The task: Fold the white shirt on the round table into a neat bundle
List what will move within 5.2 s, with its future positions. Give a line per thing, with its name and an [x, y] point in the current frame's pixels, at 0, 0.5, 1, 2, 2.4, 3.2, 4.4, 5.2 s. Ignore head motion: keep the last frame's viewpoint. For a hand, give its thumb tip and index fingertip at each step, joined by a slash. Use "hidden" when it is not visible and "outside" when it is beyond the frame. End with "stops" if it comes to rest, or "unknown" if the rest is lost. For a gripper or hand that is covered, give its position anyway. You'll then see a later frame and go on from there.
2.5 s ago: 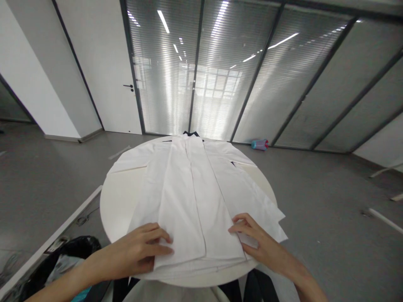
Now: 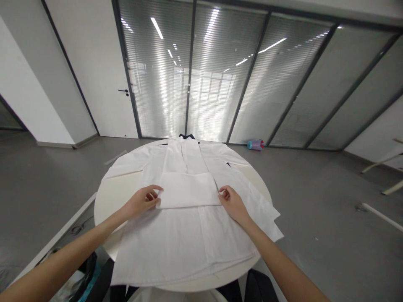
left hand: [163, 198]/[163, 190] [188, 192]/[188, 179] [168, 174]/[166, 170] [169, 177]/[171, 173] [186, 194]/[187, 183] [172, 138]/[170, 142] [171, 155]/[171, 156] [173, 168]/[174, 163]
right hand: [219, 194]/[219, 192] [191, 191]/[191, 179] [210, 180]/[212, 179] [209, 178]/[209, 174] [198, 186]/[196, 178] [197, 142]/[200, 141] [202, 157]/[203, 156] [201, 165]/[202, 166]

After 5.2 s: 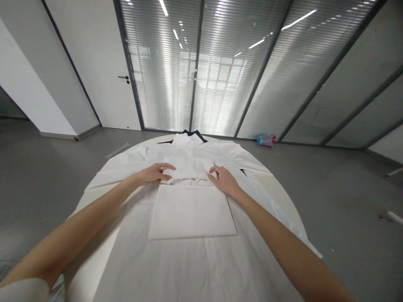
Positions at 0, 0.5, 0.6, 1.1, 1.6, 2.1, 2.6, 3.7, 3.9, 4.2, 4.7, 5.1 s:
white shirt: [191, 195] [191, 195] [191, 196] [192, 195] [191, 193] [191, 193] [192, 202] [192, 209] [192, 209] [190, 210] [190, 209] [189, 206]
left hand: [172, 179]/[175, 169] [187, 168]/[185, 159] [187, 172]/[185, 161] [171, 166]/[168, 159] [171, 166]/[169, 155] [168, 177]/[168, 161] [170, 196]/[171, 184] [157, 183]/[168, 181] [175, 184]/[178, 177] [197, 237]/[193, 196] [188, 219]/[188, 190] [163, 178]/[165, 172]
right hand: [209, 174]/[211, 174] [188, 164]/[190, 157] [188, 168]/[190, 159] [201, 160]/[205, 154] [206, 170]/[211, 157] [211, 175]/[213, 170] [214, 193]/[216, 182] [229, 184]/[216, 180] [213, 173]/[206, 170] [190, 204]/[193, 185] [190, 203]/[190, 186] [199, 192]/[203, 184]

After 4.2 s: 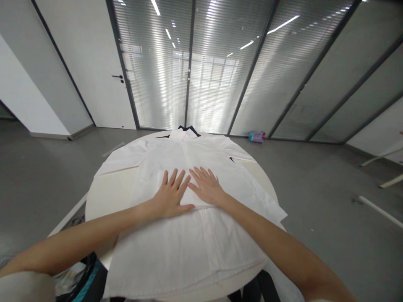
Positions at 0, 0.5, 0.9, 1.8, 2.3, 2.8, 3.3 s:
white shirt: [188, 189] [187, 189] [186, 189] [170, 182] [184, 189] [257, 175] [259, 175]
left hand: [194, 208]/[190, 179] [186, 196]/[185, 174] [163, 166]/[165, 162] [147, 163]/[150, 156] [162, 168]/[165, 162] stops
right hand: [188, 184]/[189, 171] [187, 183]/[187, 171] [194, 176]/[198, 171] [181, 174]/[188, 168] [200, 183]/[197, 179] [265, 176]/[265, 177] [259, 170]/[266, 164]

